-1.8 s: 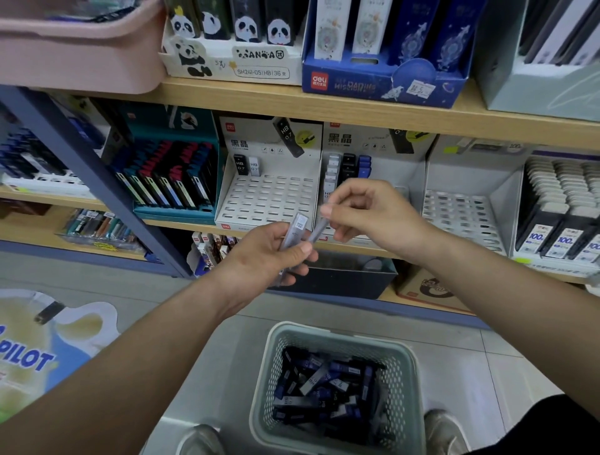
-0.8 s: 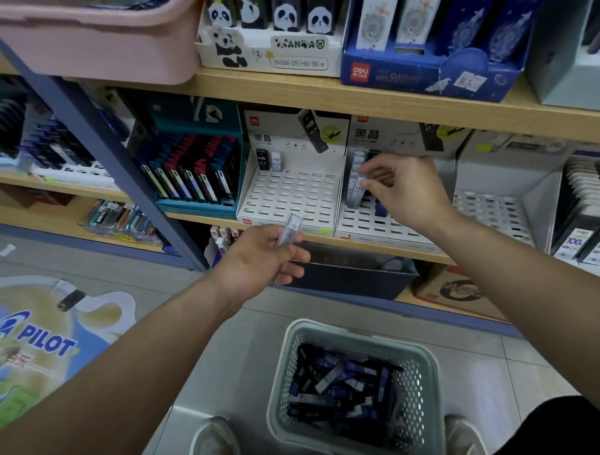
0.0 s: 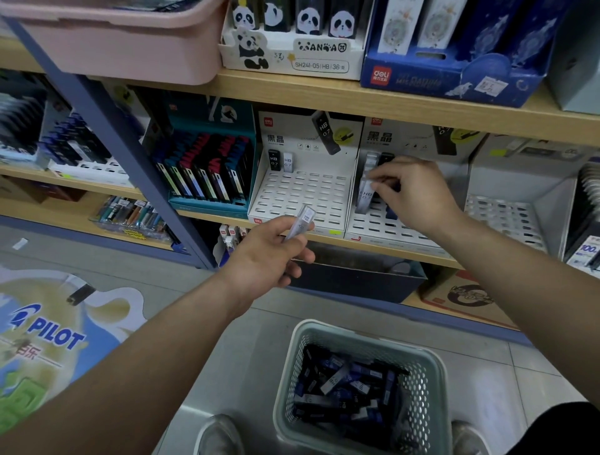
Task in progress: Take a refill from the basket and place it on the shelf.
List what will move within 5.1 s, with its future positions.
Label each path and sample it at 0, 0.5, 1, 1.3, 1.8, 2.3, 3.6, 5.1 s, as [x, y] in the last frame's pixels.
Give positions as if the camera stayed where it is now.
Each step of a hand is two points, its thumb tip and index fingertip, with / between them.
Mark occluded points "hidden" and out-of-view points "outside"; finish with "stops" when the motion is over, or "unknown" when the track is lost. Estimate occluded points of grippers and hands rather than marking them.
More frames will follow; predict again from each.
white lead refill case: [365, 194] [370, 175] hidden hidden hidden hidden hidden hidden
white lead refill case: [298, 228] [319, 225] [339, 209] [365, 198] [370, 201] [363, 205] [356, 197] [356, 197]
left hand: [303, 233]/[315, 224] [318, 229]/[326, 231] [322, 239]/[322, 231] [320, 252]/[315, 236] [321, 256]/[317, 245] [322, 257]/[321, 248] [339, 410]/[333, 367] [359, 400]/[340, 366]
right hand: [374, 184]/[366, 175] [325, 207]/[323, 209] [359, 190]/[355, 177] [378, 183]/[376, 171] [382, 187]/[378, 176] [374, 196]/[365, 185] [357, 416]/[363, 363] [359, 370]/[356, 369]

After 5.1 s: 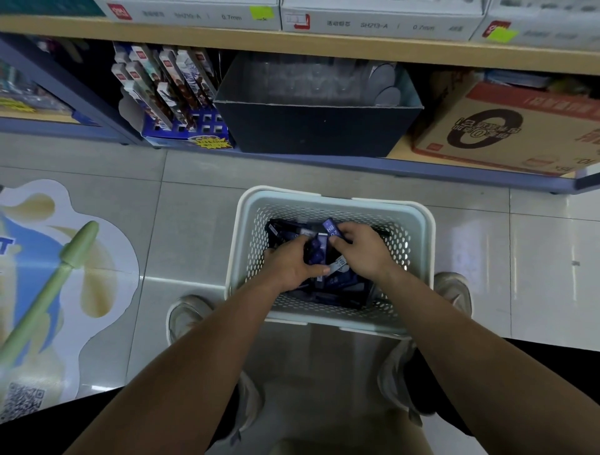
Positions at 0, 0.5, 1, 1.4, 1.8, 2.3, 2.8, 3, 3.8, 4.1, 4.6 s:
bunch of lead refill cases: [314, 251] [308, 248] [309, 253] [307, 259] [300, 258] [303, 258] [306, 254] [306, 253] [287, 243] [259, 235] [60, 92]
blue lead refill case: [334, 232] [325, 236] [323, 235] [330, 230] [342, 231] [336, 236] [328, 236] [330, 239] [334, 220] [349, 179] [207, 55]
white lead refill case: hidden hidden hidden hidden [326, 255] [326, 255] [318, 257] [318, 256] [303, 262] [278, 297] hidden
left hand: [331, 267]/[311, 236] [321, 248]/[314, 239] [325, 252]/[320, 238] [323, 259]/[323, 242] [317, 250]/[311, 243] [318, 250]/[311, 244] [325, 257]/[316, 241] [324, 255]/[315, 241] [316, 246]/[298, 236] [303, 228]/[287, 213] [140, 16]/outside
right hand: [330, 237]/[327, 236] [324, 240]/[316, 242] [324, 241]/[326, 246] [331, 233]/[323, 229] [344, 233]/[337, 233] [339, 238]/[329, 238] [330, 240]/[324, 236] [331, 239]/[330, 237] [353, 219]/[355, 207] [382, 173]/[392, 152] [211, 130]/outside

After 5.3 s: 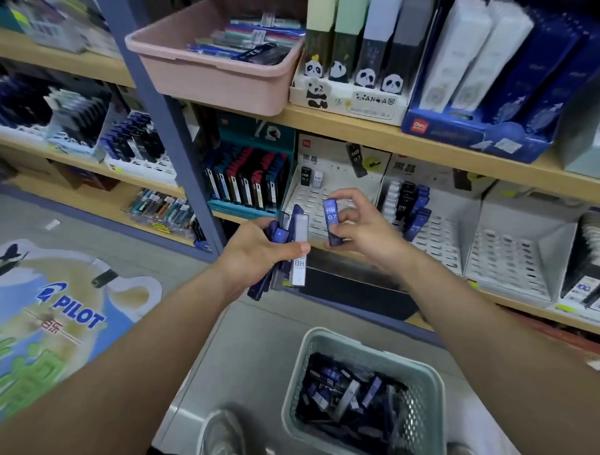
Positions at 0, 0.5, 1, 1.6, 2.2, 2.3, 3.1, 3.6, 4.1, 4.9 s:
bunch of lead refill cases: [280, 253] [268, 240] [267, 238] [268, 238] [281, 239] [284, 234] [311, 252] [309, 248] [327, 256] [337, 269]
blue lead refill case: [332, 221] [335, 180] [335, 183] [329, 182] stops
white lead refill case: [300, 250] [281, 231] [278, 230] [281, 230] [309, 224] [324, 226] [400, 228] [386, 230] hidden hidden
blue lead refill case: hidden hidden hidden hidden hidden hidden [325, 238] [322, 235] [343, 241] [365, 257]
left hand: [310, 245]/[301, 238] [297, 230]/[283, 226] [295, 230]/[281, 224] [296, 229]/[283, 223] [310, 226]/[297, 214] [309, 223]/[298, 214] [337, 253]/[325, 245] [335, 247]/[326, 237] [354, 257]/[345, 246] [364, 255]/[365, 243]
right hand: [330, 228]/[326, 201] [334, 173]/[336, 169] [337, 178]/[333, 173] [328, 189]/[323, 178] [316, 242]/[311, 220] [332, 239]/[320, 220] [410, 223]/[412, 215] [395, 226]/[392, 214] [361, 221]/[358, 212] [375, 233]/[368, 222]

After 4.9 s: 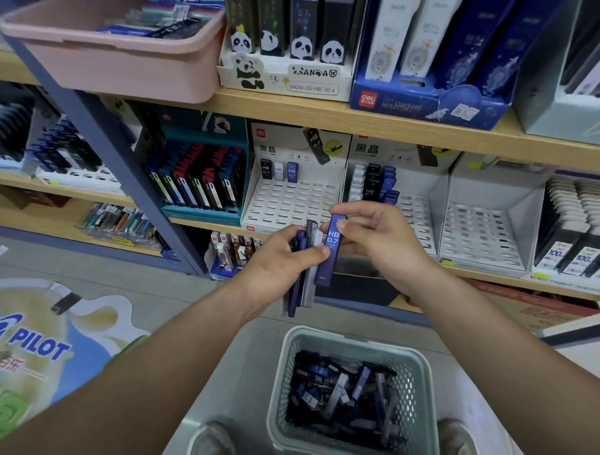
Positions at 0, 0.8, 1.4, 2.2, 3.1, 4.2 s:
bunch of lead refill cases: [302, 266] [313, 266] [313, 257] [319, 258] [336, 269] [317, 258]
blue lead refill case: [330, 250] [419, 239] [394, 218] [385, 216] hidden [383, 219]
white lead refill case: [311, 265] [325, 265] [325, 253] [334, 257] [371, 251] [430, 191]
black lead refill case: hidden hidden hidden hidden [347, 255] [325, 249]
blue lead refill case: hidden hidden hidden hidden [331, 279] [309, 265]
left hand: [329, 248]/[330, 235] [339, 255]/[331, 247] [337, 242]/[327, 238] [342, 239]/[336, 237] [364, 250]/[364, 245] [338, 237]/[336, 237]
right hand: [338, 222]/[330, 212] [434, 228]/[439, 218] [407, 208]/[408, 202] [395, 212]/[388, 196] [378, 218]/[375, 216] [438, 174]/[437, 167]

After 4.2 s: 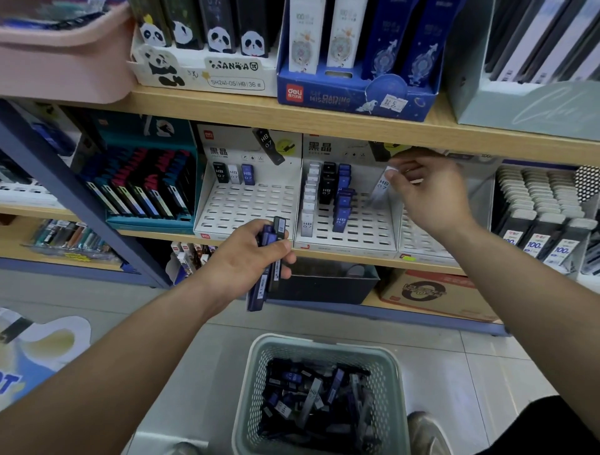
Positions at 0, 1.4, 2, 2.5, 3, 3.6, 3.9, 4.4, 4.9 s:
bunch of lead refill cases: [268, 264] [292, 269] [284, 271] [282, 271] [260, 270] [249, 266] [249, 265] [255, 255] [287, 265]
white lead refill case: [380, 188] [358, 178] stops
black lead refill case: [277, 253] [306, 259] [321, 233] [327, 225] [333, 194] [325, 197] stops
blue lead refill case: [260, 272] [287, 276] [284, 274] [282, 275] [258, 274] [247, 270] [247, 269] [256, 257] [299, 258]
left hand: [288, 241]/[287, 240] [319, 247]/[323, 241] [312, 243]/[307, 241] [312, 246]/[306, 242] [286, 243]/[282, 240] [275, 236]/[273, 232] [275, 236]/[273, 232] [275, 215]/[268, 222] [305, 205]/[302, 228]
right hand: [388, 170]/[387, 163] [307, 225]/[304, 216] [331, 204]/[336, 203] [338, 211]/[338, 186] [341, 182]/[336, 175] [329, 188]/[324, 180] [334, 184]/[326, 177] [272, 274]/[287, 259] [292, 285]/[304, 271]

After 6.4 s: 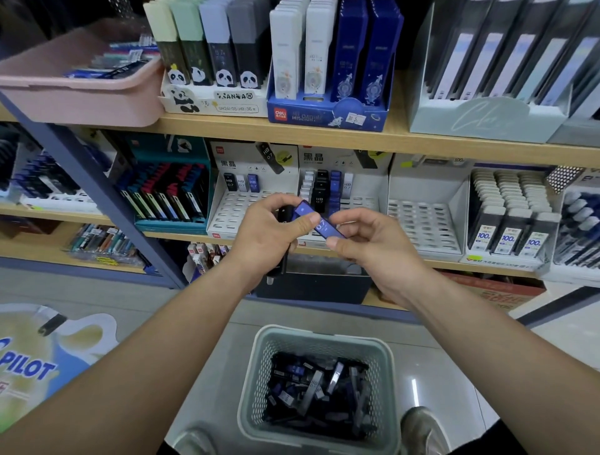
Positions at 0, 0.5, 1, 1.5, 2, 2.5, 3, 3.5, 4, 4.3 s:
bunch of lead refill cases: [280, 239] [272, 243] [256, 253] [259, 250] [265, 235] [274, 233] [285, 224] [299, 219] [312, 210] [316, 213]
blue lead refill case: [321, 223] [348, 236] [336, 216] [331, 221] [329, 209] [329, 209] [329, 209] hidden hidden hidden
blue lead refill case: hidden hidden [260, 253] [262, 248] [265, 227] [278, 227] [295, 214] [341, 216] [346, 218] [343, 231]
left hand: [316, 213]/[307, 206] [299, 220]/[296, 214] [273, 222]/[276, 225] [269, 214]/[275, 217] [260, 192]/[270, 191] [276, 194]/[278, 198] [291, 211]/[294, 210] [305, 203]/[310, 207] [333, 205]/[330, 211] [335, 214]/[331, 219]
right hand: [325, 243]/[329, 222] [345, 220]/[345, 203] [341, 209]/[344, 202] [339, 216]/[333, 209] [272, 239]/[278, 243] [278, 242]/[276, 243] [291, 233]/[292, 233] [336, 227]/[329, 218] [340, 226]/[341, 215] [336, 218]/[336, 189]

